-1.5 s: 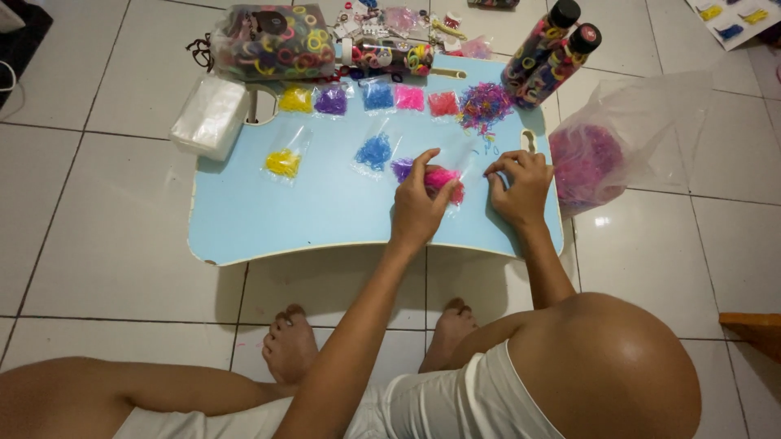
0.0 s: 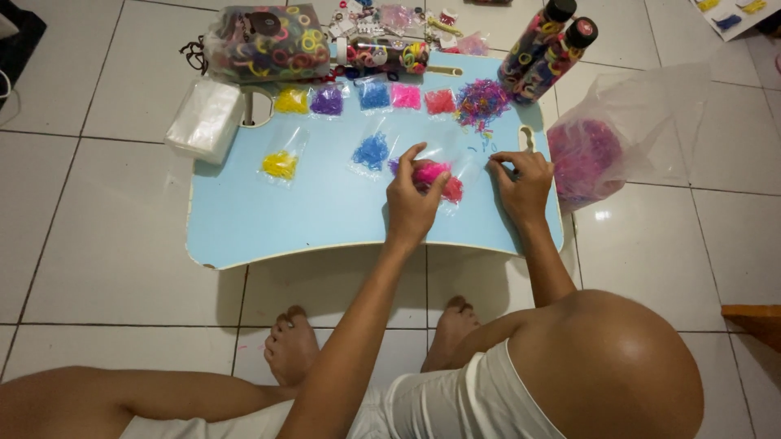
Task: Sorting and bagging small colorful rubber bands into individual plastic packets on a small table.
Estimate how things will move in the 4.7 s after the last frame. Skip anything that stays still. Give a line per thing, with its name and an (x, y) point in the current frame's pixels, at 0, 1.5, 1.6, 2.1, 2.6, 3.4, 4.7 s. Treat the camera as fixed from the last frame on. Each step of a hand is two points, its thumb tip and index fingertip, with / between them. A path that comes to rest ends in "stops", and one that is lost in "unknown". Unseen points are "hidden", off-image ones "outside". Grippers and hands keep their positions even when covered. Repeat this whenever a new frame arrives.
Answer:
packet of pink rubber bands: (431, 173) hidden hidden (327, 174) stops
packet of purple rubber bands: (395, 167) (395, 167) (395, 167) (395, 167) (416, 177) (458, 184) (466, 194)
left hand: (445, 174)/(420, 145) (345, 169)/(325, 136) (380, 165)/(363, 132) (423, 183)/(409, 144) (421, 185)/(405, 139) (476, 201)/(453, 149) (483, 212)/(473, 161)
right hand: (493, 159)/(493, 156) (492, 161)/(494, 161) (493, 159)/(494, 160) (495, 156)/(495, 158) (493, 157)/(493, 160) (501, 154)/(500, 155) (505, 160)/(507, 171)

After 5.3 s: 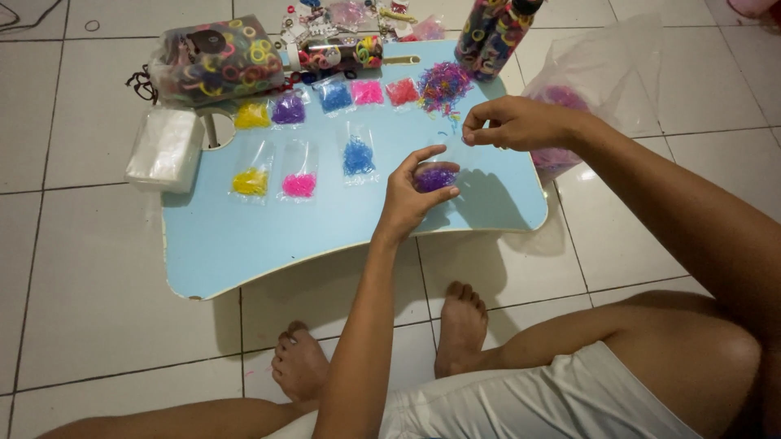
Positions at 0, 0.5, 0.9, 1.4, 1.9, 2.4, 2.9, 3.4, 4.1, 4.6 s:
packet of purple rubber bands: (434, 178) (434, 178) (435, 178) (414, 164) (398, 158) hidden hidden hidden (362, 162) (362, 162)
left hand: (461, 197)/(444, 147) (460, 196)/(444, 147) (462, 196)/(443, 147) (427, 156)/(421, 147) (395, 162)/(380, 143) (433, 173)/(411, 148) (432, 187)/(415, 167) (425, 181)/(405, 152) (336, 156)/(323, 139) (352, 156)/(338, 147)
right hand: (465, 138)/(472, 148) (462, 139)/(460, 154) (465, 174)/(449, 169) (487, 104)/(468, 105) (460, 139)/(445, 132) (467, 133)/(457, 125) (452, 145)/(450, 129) (450, 136)/(450, 133) (456, 140)/(460, 140) (456, 146)/(462, 146)

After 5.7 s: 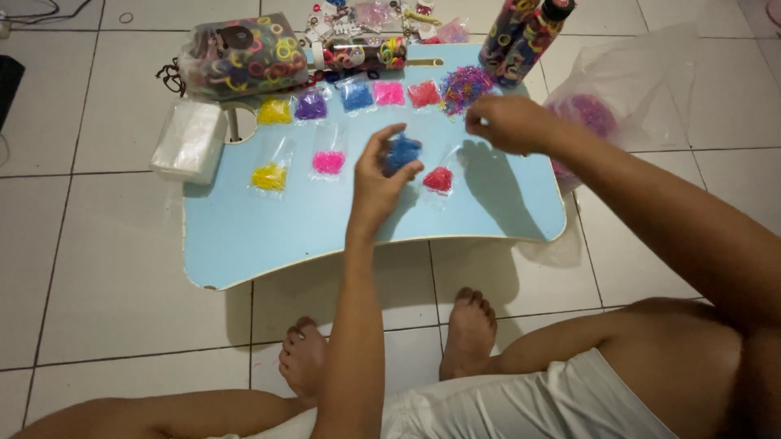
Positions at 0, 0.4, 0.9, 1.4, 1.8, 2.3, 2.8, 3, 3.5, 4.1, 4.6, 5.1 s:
packet of blue rubber bands: (402, 151) (420, 165) (423, 168) (422, 168) (421, 165) (437, 139) (428, 151) (424, 156) (382, 180) (369, 178) (358, 176) (358, 176)
left hand: (425, 166)/(400, 123) (436, 180)/(429, 141) (439, 186)/(432, 139) (438, 188)/(431, 141) (439, 185)/(429, 137) (424, 169)/(412, 131) (420, 188)/(413, 166) (385, 172)/(388, 152) (373, 161)/(359, 134) (387, 163)/(376, 134) (437, 197)/(435, 170) (434, 196)/(429, 173)
right hand: (467, 129)/(473, 131) (454, 117)/(451, 117) (448, 132)/(446, 135) (448, 139)/(443, 140) (448, 132)/(437, 137) (452, 114)/(456, 111) (456, 123)/(463, 124) (435, 126)/(440, 128) (383, 149)/(384, 148) (489, 125)/(486, 116) (471, 125)/(459, 116) (492, 131)/(481, 135)

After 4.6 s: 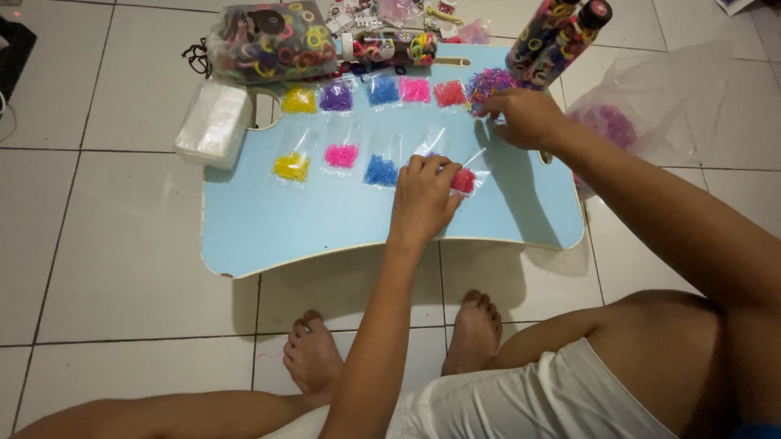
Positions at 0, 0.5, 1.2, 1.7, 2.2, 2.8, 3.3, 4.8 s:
packet of yellow rubber bands: (292, 166) (292, 166) (292, 166) (292, 166) (292, 166) (292, 166) (292, 166) (426, 154)
left hand: (458, 197)/(458, 170) (456, 196)/(453, 172) (451, 190)/(446, 171) (472, 190)/(458, 154) (466, 190)/(462, 157) (466, 192)/(457, 158) (470, 190)/(462, 159) (439, 163)/(421, 127)
right hand: (495, 128)/(484, 118) (515, 135)/(503, 138) (522, 141)/(505, 137) (525, 136)/(510, 126) (526, 146)/(513, 140) (504, 157)/(502, 150) (500, 148)/(500, 145) (470, 98)/(474, 104)

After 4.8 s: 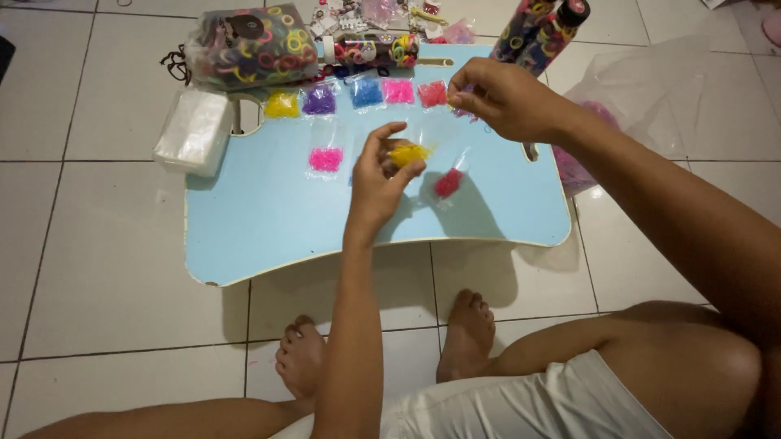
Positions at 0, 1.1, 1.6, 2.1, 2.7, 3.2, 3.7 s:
packet of yellow rubber bands: (409, 154) (426, 155) (453, 148) (419, 170) (260, 174) (272, 180) (272, 180)
left hand: (422, 162)/(404, 126) (440, 168)/(424, 129) (439, 162)/(429, 124) (422, 158)/(419, 136) (273, 165)/(239, 143) (418, 165)/(413, 136) (462, 190)/(461, 158)
right hand: (451, 97)/(455, 102) (449, 139)/(451, 137) (457, 140)/(458, 137) (449, 125)/(440, 127) (500, 133)/(484, 110) (501, 138)/(489, 110) (508, 149)/(499, 131)

